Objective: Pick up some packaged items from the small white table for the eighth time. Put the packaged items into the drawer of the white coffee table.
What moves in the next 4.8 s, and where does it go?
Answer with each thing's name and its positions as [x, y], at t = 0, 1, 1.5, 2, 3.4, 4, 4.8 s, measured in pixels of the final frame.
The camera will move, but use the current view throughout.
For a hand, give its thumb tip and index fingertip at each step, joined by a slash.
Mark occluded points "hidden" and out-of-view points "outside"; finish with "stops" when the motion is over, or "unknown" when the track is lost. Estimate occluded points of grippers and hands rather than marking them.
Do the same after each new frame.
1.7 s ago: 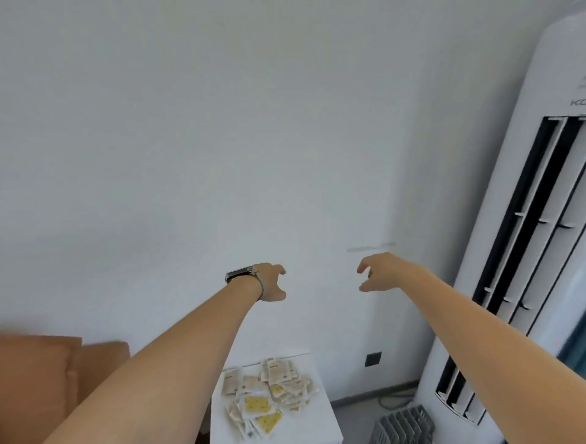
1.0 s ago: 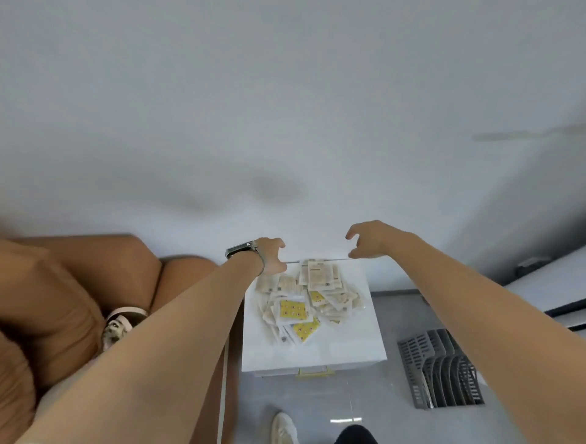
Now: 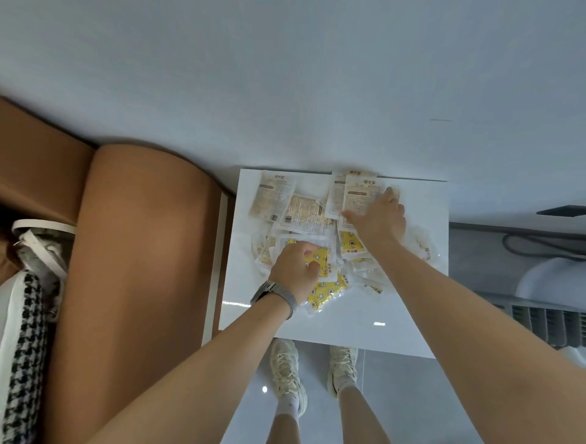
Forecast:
bunch of beige printed packets: [361, 199] [324, 235] [347, 229] [314, 241] [289, 243] hidden hidden
bunch of yellow patterned packets: hidden hidden [391, 209] [387, 213] [364, 199] hidden hidden
left hand: [313, 260]/[317, 247] [328, 220]/[316, 216] [333, 207]/[334, 219] [323, 224]/[315, 239] [296, 225]/[292, 227] unknown
right hand: [344, 210]/[389, 191] [364, 208]/[401, 202] [360, 217]/[354, 230] [373, 216]/[404, 208] [360, 196]/[371, 193] unknown

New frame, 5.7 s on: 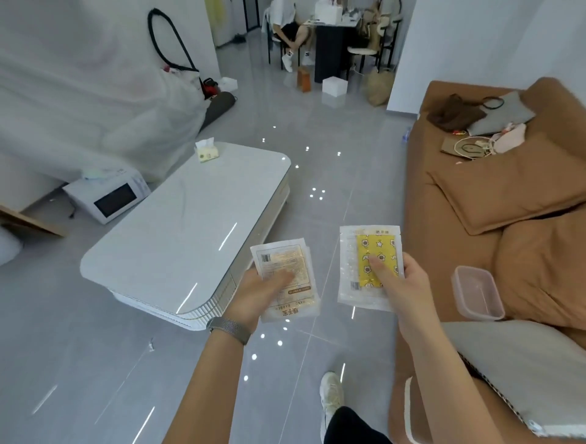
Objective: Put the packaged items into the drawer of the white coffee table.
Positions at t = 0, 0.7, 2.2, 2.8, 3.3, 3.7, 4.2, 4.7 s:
bunch of beige printed packets: [287, 279] [247, 171] [265, 225] [264, 229] [267, 229] [264, 230] [267, 234] [266, 228]
bunch of yellow patterned packets: [371, 265] [295, 138] [273, 209] [267, 226] [274, 228] [279, 212] [279, 203] [279, 212]
white drawer with handle: [259, 244] [259, 244] [259, 244] [259, 230] [265, 228] [283, 230] stops
left hand: [291, 274]/[293, 267] [247, 165]/[247, 165] [264, 217]/[265, 224] [262, 223]/[265, 229] [270, 218]/[265, 233] [264, 225]/[264, 227] [266, 228]/[267, 229] [264, 222]/[265, 224]
right hand: [369, 257]/[372, 253] [294, 136]/[294, 135] [271, 212]/[264, 205] [264, 230]/[262, 229] [270, 231]/[269, 231] [277, 216]/[273, 216] [278, 204]/[272, 205] [277, 214]/[278, 211]

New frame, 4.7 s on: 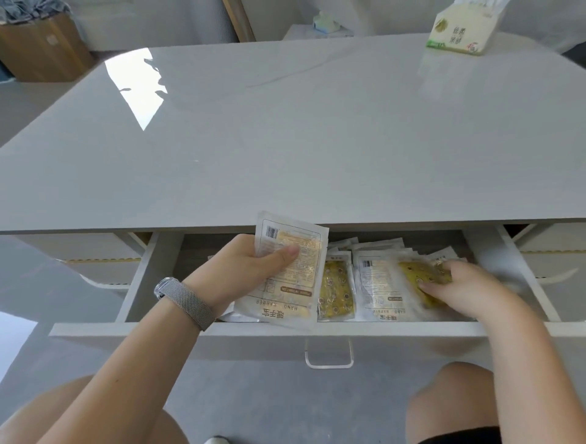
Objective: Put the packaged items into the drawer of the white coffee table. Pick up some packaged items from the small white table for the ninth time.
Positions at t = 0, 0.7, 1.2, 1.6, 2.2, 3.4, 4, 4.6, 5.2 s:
bunch of beige printed packets: [287, 271] [348, 279] [349, 284] [349, 284] hidden hidden hidden hidden hidden
bunch of yellow patterned packets: [423, 285] [456, 275] hidden hidden hidden hidden hidden hidden hidden
white drawer with handle: [330, 345] [330, 345] [326, 344] [323, 297] [319, 254] hidden hidden hidden hidden
left hand: [297, 249]/[304, 257] [318, 299]/[299, 277] [322, 342]/[306, 279] [309, 286]/[262, 210] [250, 235]/[257, 217] unknown
right hand: [417, 282]/[432, 280] [340, 275]/[348, 270] [362, 306]/[378, 228] [350, 284]/[389, 214] [362, 221]/[394, 214] unknown

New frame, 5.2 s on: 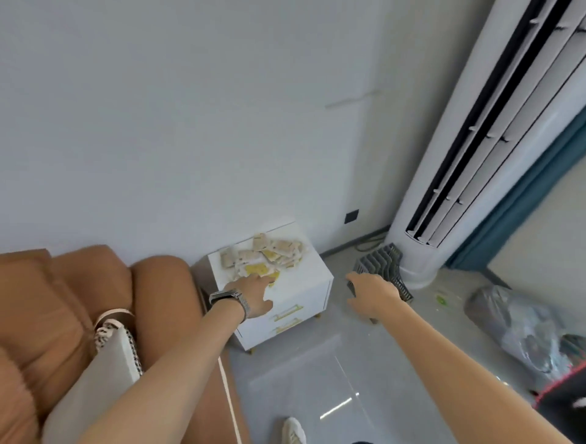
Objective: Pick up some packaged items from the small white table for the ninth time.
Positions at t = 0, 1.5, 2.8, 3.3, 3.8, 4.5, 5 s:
bunch of yellow patterned packets: [256, 269] [252, 267] [241, 277] [239, 283] [248, 269] [236, 287] [234, 289]
left hand: [273, 299]/[274, 276] [247, 281]/[244, 280] [242, 277]/[238, 278] [239, 286]/[241, 280] [246, 271]/[247, 273] [232, 292]/[233, 289] [230, 294]/[231, 289]
right hand: [351, 296]/[346, 273] [259, 273]/[252, 262] [274, 290]/[263, 276] [275, 286]/[271, 276] [250, 265]/[247, 264] [277, 291]/[268, 278] [255, 281]/[262, 280]

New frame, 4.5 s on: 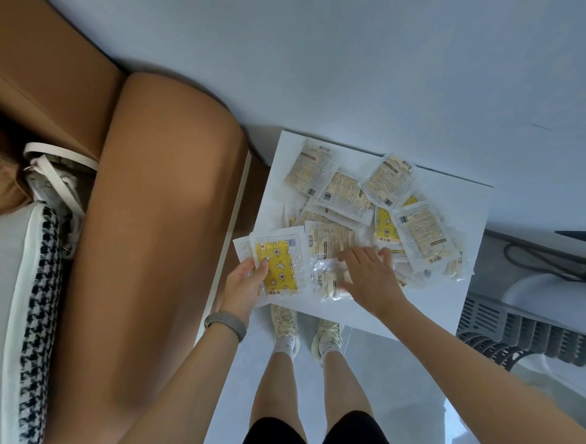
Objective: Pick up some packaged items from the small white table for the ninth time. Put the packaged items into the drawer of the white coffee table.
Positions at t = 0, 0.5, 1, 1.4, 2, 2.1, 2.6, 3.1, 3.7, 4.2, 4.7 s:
bunch of yellow patterned packets: [277, 264] [272, 263] [274, 261] [273, 257] [242, 247] [221, 245] hidden hidden hidden hidden hidden
bunch of beige printed packets: [330, 242] [329, 247] [322, 243] [320, 242] [331, 263] [341, 273] hidden hidden hidden hidden hidden
left hand: [266, 262]/[272, 253] [261, 262]/[268, 254] [264, 259]/[271, 252] [263, 255]/[269, 249] [226, 244]/[236, 238] [201, 240]/[215, 235] unknown
right hand: [341, 299]/[346, 264] [318, 275]/[332, 275] [322, 253]/[324, 216] [326, 269]/[329, 241] [327, 252]/[335, 236] [335, 251]/[343, 230] unknown

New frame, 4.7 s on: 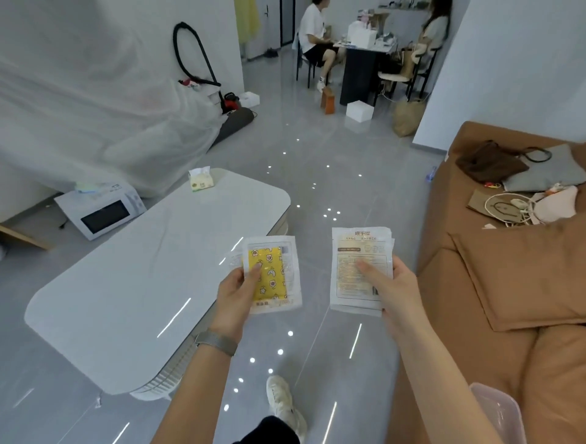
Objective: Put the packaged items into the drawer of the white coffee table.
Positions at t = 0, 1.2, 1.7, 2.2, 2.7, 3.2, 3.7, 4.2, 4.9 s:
white drawer with handle: [239, 282] [239, 282] [239, 282] [239, 282] [233, 282] [237, 280] [257, 287] [269, 287] [269, 287]
bunch of yellow patterned packets: [269, 274] [258, 223] [239, 269] [248, 292] [240, 293] [241, 290] [241, 288] [245, 287] [248, 286]
bunch of beige printed packets: [362, 270] [300, 190] [268, 240] [257, 274] [248, 284] [250, 288] [266, 297] [264, 264] [256, 269]
left hand: [257, 265]/[264, 268] [251, 221]/[256, 227] [235, 269]/[237, 273] [245, 293]/[245, 293] [236, 293]/[238, 294] [237, 290]/[238, 291] [238, 289]/[238, 289] [241, 287]/[242, 287] [244, 286]/[244, 285]
right hand: [358, 262]/[361, 253] [298, 183]/[297, 180] [266, 238]/[264, 235] [256, 272]/[254, 270] [247, 283]/[243, 281] [249, 287]/[249, 285] [265, 294]/[264, 293] [263, 264]/[260, 261] [262, 266]/[257, 258]

